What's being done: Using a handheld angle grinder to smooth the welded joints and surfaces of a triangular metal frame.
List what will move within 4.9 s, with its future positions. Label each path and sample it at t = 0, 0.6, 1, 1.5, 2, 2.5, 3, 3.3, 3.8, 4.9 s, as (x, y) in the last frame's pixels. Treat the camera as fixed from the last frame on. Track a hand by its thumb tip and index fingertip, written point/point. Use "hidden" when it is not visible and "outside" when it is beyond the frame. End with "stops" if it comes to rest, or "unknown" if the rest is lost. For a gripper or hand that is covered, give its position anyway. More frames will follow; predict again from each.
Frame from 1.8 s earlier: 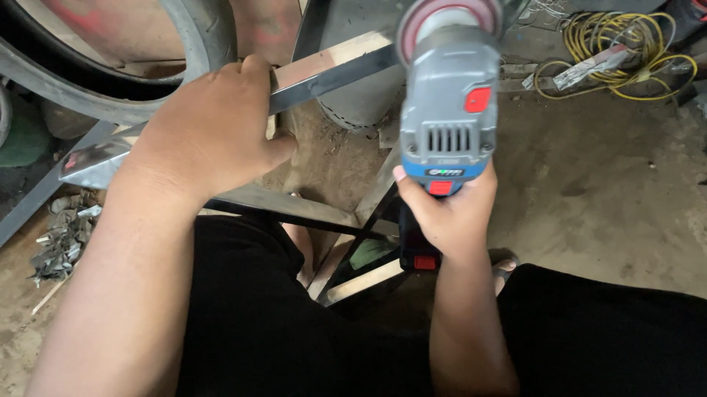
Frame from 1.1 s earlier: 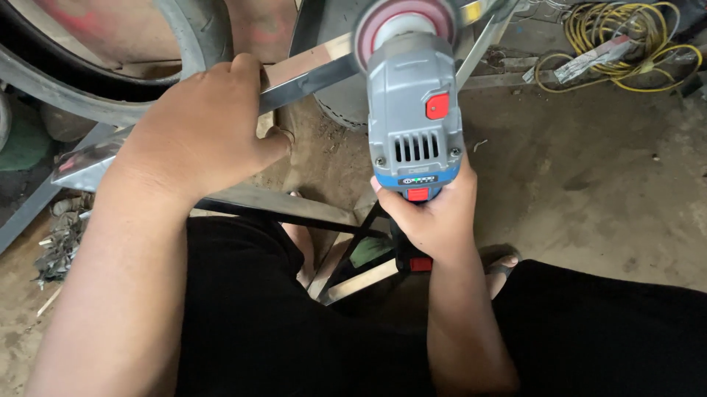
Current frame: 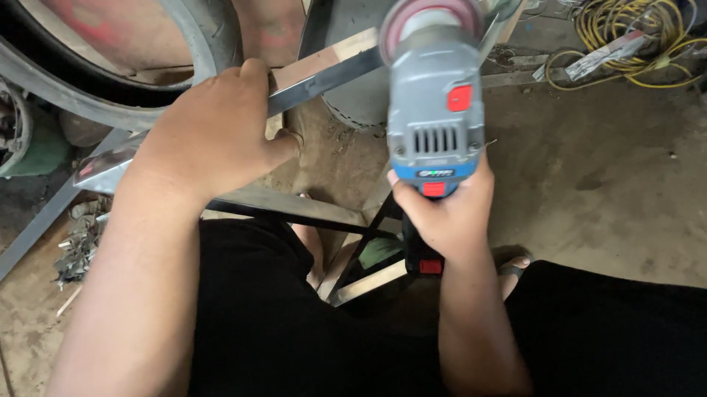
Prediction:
grey and blue cordless angle grinder: (434, 130) (405, 145) (426, 135) (375, 155) (410, 140) (386, 147) (400, 143) (385, 150) (402, 142) (374, 151)
right hand: (401, 179)/(429, 146) (377, 192)/(408, 143) (390, 183)/(419, 152) (353, 202)/(384, 157) (381, 189)/(407, 159) (362, 197)/(389, 146) (371, 192)/(402, 142) (362, 200)/(392, 151) (371, 192)/(401, 156) (351, 201)/(379, 149)

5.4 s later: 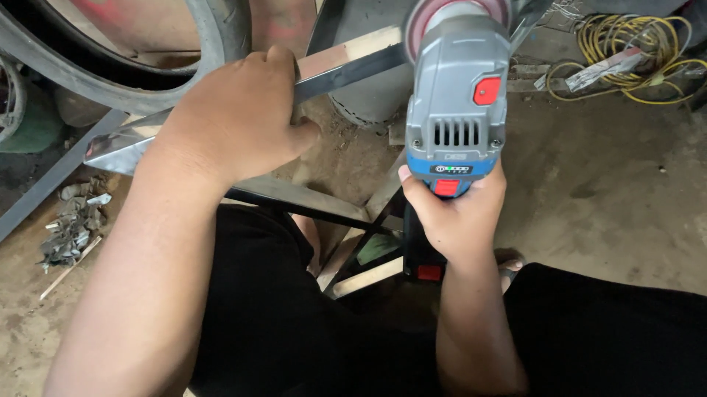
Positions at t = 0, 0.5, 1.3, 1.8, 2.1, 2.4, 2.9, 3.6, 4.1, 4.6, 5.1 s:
grey and blue cordless angle grinder: (455, 127) (415, 141) (443, 132) (438, 131) (468, 124) (409, 144) (451, 127) (431, 137) (423, 139) (461, 123) (452, 131)
right hand: (413, 174)/(442, 148) (381, 192)/(412, 155) (404, 179)/(437, 148) (402, 180)/(431, 152) (423, 170)/(455, 143) (381, 191)/(416, 138) (413, 176)/(445, 149) (396, 186)/(430, 149) (392, 188)/(430, 135) (420, 172)/(454, 143) (416, 178)/(447, 149)

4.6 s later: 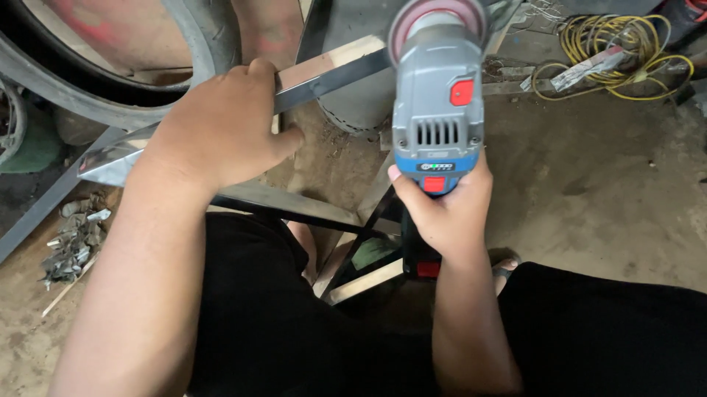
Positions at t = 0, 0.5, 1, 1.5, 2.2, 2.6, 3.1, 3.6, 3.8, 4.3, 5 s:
grey and blue cordless angle grinder: (437, 125) (429, 133) (458, 122) (442, 126) (430, 127) (455, 118) (420, 130) (456, 120) (429, 131) (465, 120) (385, 144)
right hand: (401, 174)/(432, 144) (398, 180)/(426, 150) (418, 170)/(443, 145) (404, 174)/(434, 145) (395, 173)/(426, 143) (412, 165)/(443, 143) (387, 178)/(415, 150) (414, 167)/(441, 142) (394, 178)/(424, 151) (420, 167)/(446, 143) (363, 192)/(391, 145)

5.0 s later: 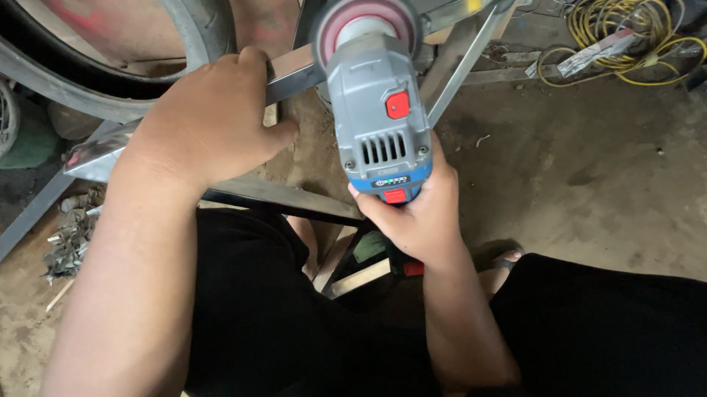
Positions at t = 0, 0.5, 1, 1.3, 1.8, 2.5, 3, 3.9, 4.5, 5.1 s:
grey and blue cordless angle grinder: (381, 138) (383, 137) (461, 111) (452, 115) (396, 133) (469, 111) (481, 109) (472, 110) (484, 107) (460, 110)
right hand: (359, 188)/(387, 139) (358, 191)/(385, 143) (414, 162)/(439, 138) (410, 164)/(438, 139) (370, 184)/(401, 133) (417, 163)/(439, 139) (432, 155)/(465, 131) (424, 156)/(454, 131) (432, 152)/(462, 130) (418, 158)/(445, 133)

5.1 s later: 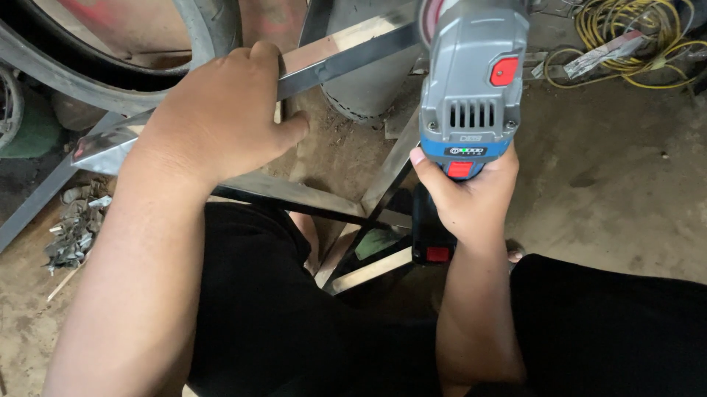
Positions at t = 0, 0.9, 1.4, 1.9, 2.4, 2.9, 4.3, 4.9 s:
grey and blue cordless angle grinder: (471, 108) (454, 111) (460, 109) (459, 109) (432, 119) (450, 114) (408, 128) (434, 120)
right hand: (426, 156)/(455, 131) (414, 160)/(444, 131) (417, 156)/(450, 129) (416, 157)/(446, 130) (395, 167)/(427, 137) (407, 164)/(434, 137) (377, 179)/(409, 140) (395, 169)/(423, 140)

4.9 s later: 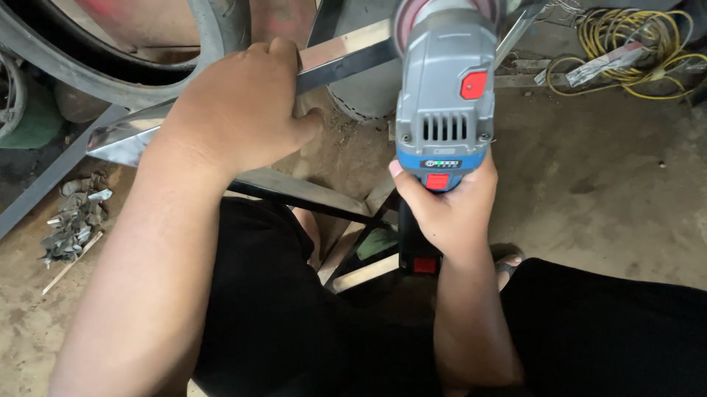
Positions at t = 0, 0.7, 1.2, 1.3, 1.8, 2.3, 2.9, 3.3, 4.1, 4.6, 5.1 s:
grey and blue cordless angle grinder: (444, 120) (435, 124) (472, 113) (460, 117) (429, 126) (498, 110) (491, 114) (464, 122) (452, 124) (530, 114) (558, 114)
left hand: (306, 117)/(273, 69) (307, 115)/(272, 70) (306, 119)/(272, 71) (309, 118)/(275, 67) (309, 117)/(273, 72) (306, 117)/(274, 70) (309, 117)/(275, 68) (309, 120)/(274, 76) (307, 121)/(275, 71) (311, 121)/(271, 81) (318, 119)/(268, 86)
right hand: (404, 168)/(432, 140) (399, 173)/(433, 142) (424, 161)/(457, 134) (417, 166)/(447, 137) (395, 176)/(427, 142) (445, 153)/(480, 129) (441, 156)/(473, 133) (423, 163)/(458, 134) (413, 169)/(445, 140) (461, 158)/(490, 141) (558, 149)/(528, 122)

